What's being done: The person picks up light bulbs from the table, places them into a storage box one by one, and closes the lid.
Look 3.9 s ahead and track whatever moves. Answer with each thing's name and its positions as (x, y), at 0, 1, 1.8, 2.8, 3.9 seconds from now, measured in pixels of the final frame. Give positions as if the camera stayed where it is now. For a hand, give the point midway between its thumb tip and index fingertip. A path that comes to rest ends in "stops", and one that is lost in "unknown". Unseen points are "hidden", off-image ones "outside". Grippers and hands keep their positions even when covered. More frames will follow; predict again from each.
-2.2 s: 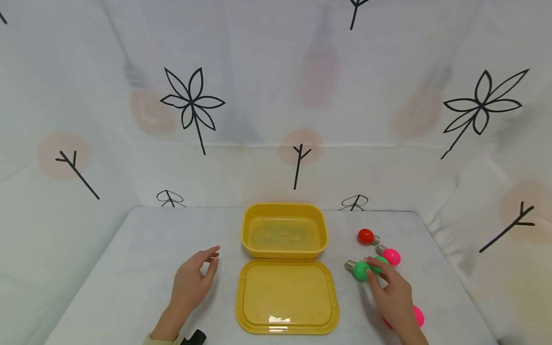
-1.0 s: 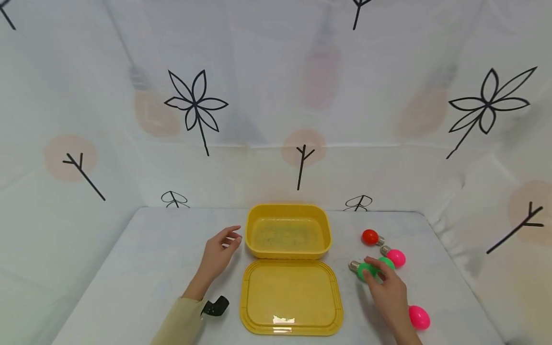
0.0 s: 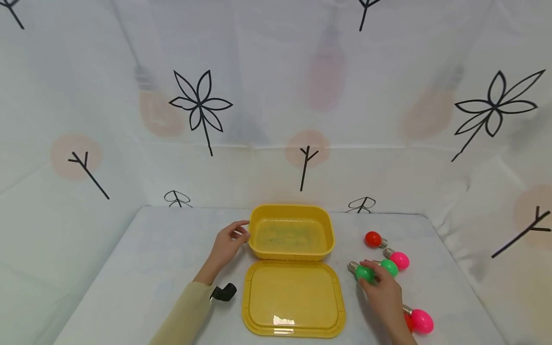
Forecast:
green light bulb: (362, 272) (361, 273) (362, 266) (347, 247) (311, 226)
right hand: (369, 272) (368, 273) (370, 265) (354, 247) (318, 228)

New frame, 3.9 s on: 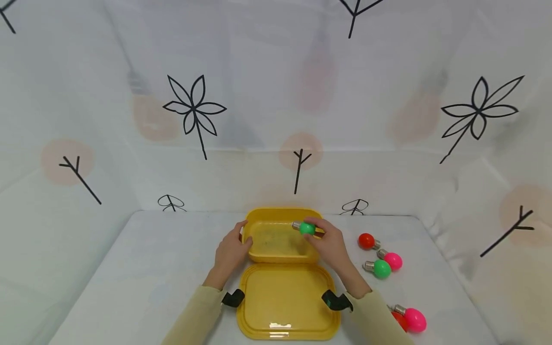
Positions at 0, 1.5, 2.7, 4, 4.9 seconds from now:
green light bulb: (305, 228) (285, 220) (275, 222) stops
right hand: (312, 229) (291, 218) (279, 221) (281, 225) (281, 225)

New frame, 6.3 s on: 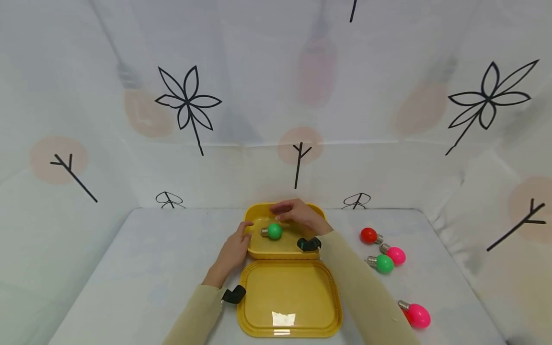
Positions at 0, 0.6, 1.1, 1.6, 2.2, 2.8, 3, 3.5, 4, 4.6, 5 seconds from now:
right hand: (281, 215) (286, 208) (302, 202) (316, 206) (333, 219) (354, 234) (364, 240) (384, 259) (419, 287) (426, 308) (428, 309)

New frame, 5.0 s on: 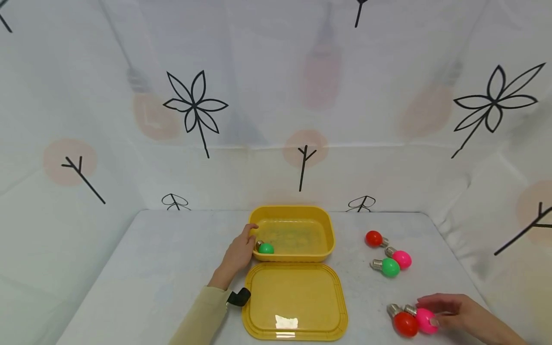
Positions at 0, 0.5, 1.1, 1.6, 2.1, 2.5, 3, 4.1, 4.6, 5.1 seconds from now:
pink light bulb: (423, 319) (423, 313) (415, 293) (402, 280) (392, 274) (384, 269) (368, 264) (339, 254) (330, 247) (318, 242)
right hand: (434, 313) (434, 306) (427, 288) (414, 277) (402, 270) (394, 265) (376, 258) (349, 250) (339, 245) (327, 239)

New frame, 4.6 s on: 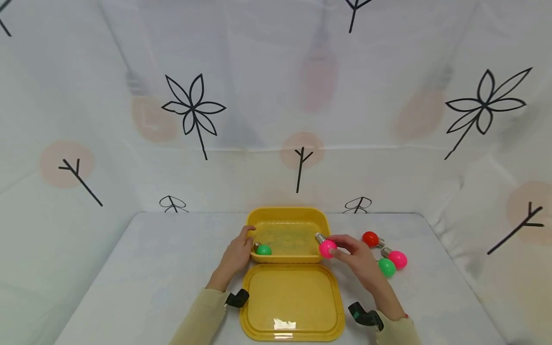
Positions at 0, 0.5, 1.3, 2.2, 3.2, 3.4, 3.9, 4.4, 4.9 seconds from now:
pink light bulb: (327, 247) (315, 242) (302, 235) (291, 232) (283, 230) (281, 230) stops
right hand: (336, 245) (324, 240) (312, 235) (300, 229) (291, 228) (289, 228) (287, 227) stops

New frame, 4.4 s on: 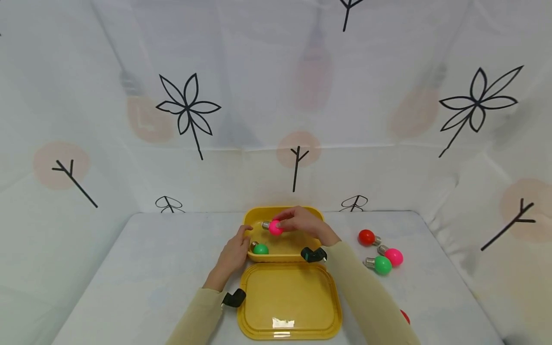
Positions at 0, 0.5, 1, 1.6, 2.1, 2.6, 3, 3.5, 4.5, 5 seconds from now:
pink light bulb: (274, 227) (273, 228) (274, 230) (273, 231) (271, 231) (273, 232) (269, 239) stops
right hand: (283, 224) (282, 224) (282, 226) (280, 227) (279, 226) (280, 227) (279, 227) (279, 222) (287, 217) (299, 216)

